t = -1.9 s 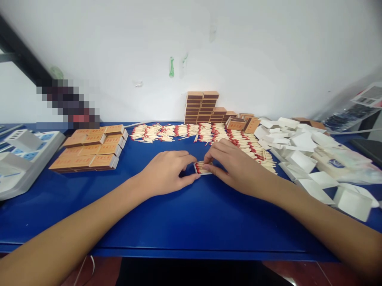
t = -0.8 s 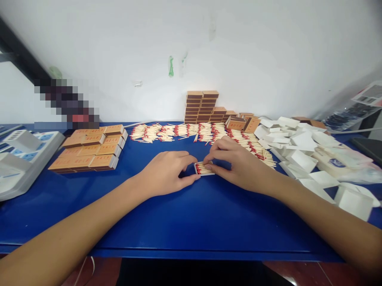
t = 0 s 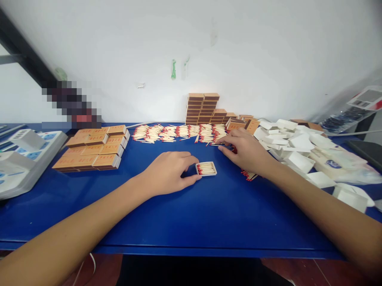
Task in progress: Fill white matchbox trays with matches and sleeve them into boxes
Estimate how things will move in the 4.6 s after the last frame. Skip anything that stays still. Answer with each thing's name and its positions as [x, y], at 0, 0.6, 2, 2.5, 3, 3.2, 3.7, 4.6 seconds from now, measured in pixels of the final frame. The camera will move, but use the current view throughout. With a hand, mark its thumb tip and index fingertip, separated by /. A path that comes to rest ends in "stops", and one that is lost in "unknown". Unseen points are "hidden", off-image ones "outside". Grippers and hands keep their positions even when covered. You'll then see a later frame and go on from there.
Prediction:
white matchbox tray: [206, 169] [206, 168] [206, 168] [206, 168] [206, 168] [205, 169] [206, 168] [197, 158]
orange matchbox sleeve: [252, 126] [252, 126] [252, 126] [252, 126] [253, 124] [253, 124] [255, 124] [222, 168]
red-tipped match: [218, 145] [216, 153] [207, 164] [207, 164] hidden hidden hidden hidden
left hand: [199, 176]/[199, 167] [199, 176]/[200, 167] [199, 175]/[199, 167] [199, 175]/[199, 167] [198, 175]/[198, 164] [198, 176]/[198, 166] [199, 176]/[199, 167] [190, 165]/[189, 159]
right hand: [219, 147]/[217, 146] [216, 150]/[219, 154] [213, 161]/[214, 164] [212, 162]/[211, 165] [239, 131]/[238, 135] [249, 122]/[257, 121] [246, 127]/[262, 125] [222, 155]/[215, 152]

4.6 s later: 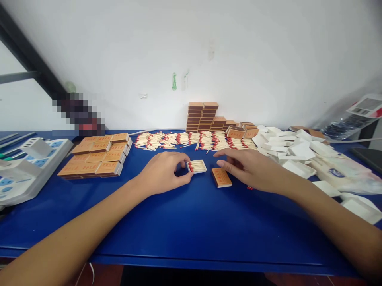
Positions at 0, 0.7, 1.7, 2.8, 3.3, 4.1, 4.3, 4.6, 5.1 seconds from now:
orange matchbox sleeve: [221, 177] [217, 166] [213, 165] [199, 172] [100, 143] stops
left hand: [190, 173]/[189, 167] [190, 174]/[189, 168] [196, 176]/[196, 166] [195, 182]/[192, 174] [118, 148]/[110, 140] [153, 144]/[152, 142] [185, 157]/[183, 160] [190, 167]/[190, 168] [193, 171]/[194, 172]
right hand: [221, 164]/[215, 160] [219, 175]/[214, 164] [216, 171]/[209, 160] [212, 183]/[205, 162] [219, 169]/[213, 164] [238, 148]/[235, 151] [264, 141]/[269, 147] [269, 146]/[282, 143] [266, 144]/[277, 146]

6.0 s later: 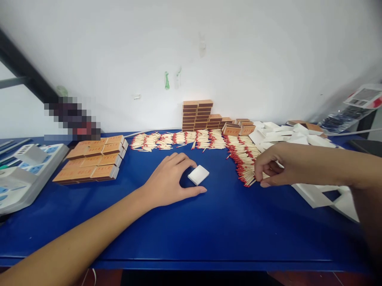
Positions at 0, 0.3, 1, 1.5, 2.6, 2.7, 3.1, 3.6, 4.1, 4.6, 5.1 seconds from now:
white matchbox tray: [198, 175] [200, 177] [199, 181] [205, 188] [202, 187] [202, 187] [206, 189] [208, 189] [207, 190] stops
red-tipped match: hidden [251, 185] [243, 189] [206, 189] [200, 189] [200, 189] hidden hidden hidden hidden hidden
red-tipped match: hidden hidden hidden hidden [245, 186] [244, 187] [215, 188] [208, 193] [207, 196] hidden hidden
left hand: [205, 190]/[196, 172] [200, 186]/[197, 175] [199, 190]/[197, 179] [210, 197]/[202, 186] [201, 195]/[200, 184] [202, 196]/[200, 184] [208, 199]/[204, 186] [212, 199]/[205, 186] [210, 200]/[205, 187] [206, 204]/[202, 187] [201, 200]/[198, 184]
right hand: [259, 181]/[260, 179] [252, 185]/[253, 186] [244, 191]/[255, 192] [209, 189]/[214, 193] [249, 188]/[256, 189] [249, 189]/[258, 189] [224, 193]/[226, 192] [209, 191]/[216, 194] [213, 192]/[214, 202] [258, 178]/[255, 180] [249, 178]/[249, 179]

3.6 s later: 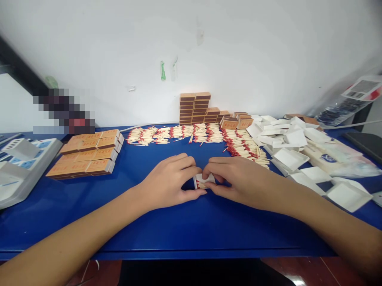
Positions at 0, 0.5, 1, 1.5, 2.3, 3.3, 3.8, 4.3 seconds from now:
left hand: [208, 190]/[201, 178] [206, 191]/[201, 179] [202, 195]/[199, 179] [197, 192]/[194, 176] [195, 192]/[192, 179] stops
right hand: [205, 183]/[212, 186] [209, 183]/[210, 194] [254, 170]/[251, 172] [245, 170]/[246, 171] [239, 170]/[244, 172] [233, 171]/[241, 171] [243, 171]/[258, 174] [249, 174]/[250, 175]

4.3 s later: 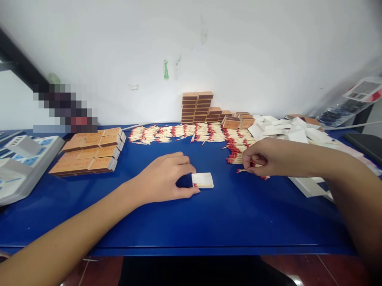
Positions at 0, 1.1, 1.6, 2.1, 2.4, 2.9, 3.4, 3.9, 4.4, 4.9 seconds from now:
red-tipped match: [243, 170] [205, 180] hidden hidden hidden hidden hidden hidden hidden hidden
red-tipped match: hidden hidden [240, 171] [241, 174] [241, 176] [238, 172] [239, 170] [239, 167] [239, 167] [206, 174]
left hand: [198, 189]/[195, 176] [203, 187]/[198, 176] [200, 186]/[197, 175] [199, 186]/[196, 175] [199, 186]/[196, 175] [199, 187]/[196, 176] [200, 186]/[196, 175] [199, 187]/[196, 176] [199, 187]/[196, 176] [204, 183]/[197, 175]
right hand: [252, 172]/[253, 173] [210, 178]/[213, 179] unknown

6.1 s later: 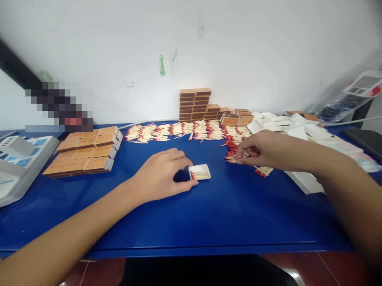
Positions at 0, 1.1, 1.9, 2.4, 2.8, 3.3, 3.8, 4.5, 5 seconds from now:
red-tipped match: [236, 160] [206, 171] [206, 171] hidden hidden hidden hidden hidden hidden
red-tipped match: hidden hidden hidden [234, 166] [230, 165] [201, 174] hidden hidden hidden
red-tipped match: hidden hidden hidden hidden hidden hidden [230, 159] [218, 164] [205, 172]
right hand: [235, 161]/[247, 165] [215, 171]/[216, 174] [214, 169]/[219, 173] [232, 167]/[244, 168] [229, 166]/[242, 170] [203, 173]/[207, 177] [231, 160]/[236, 163] [219, 166]/[228, 168] [213, 169]/[216, 174]

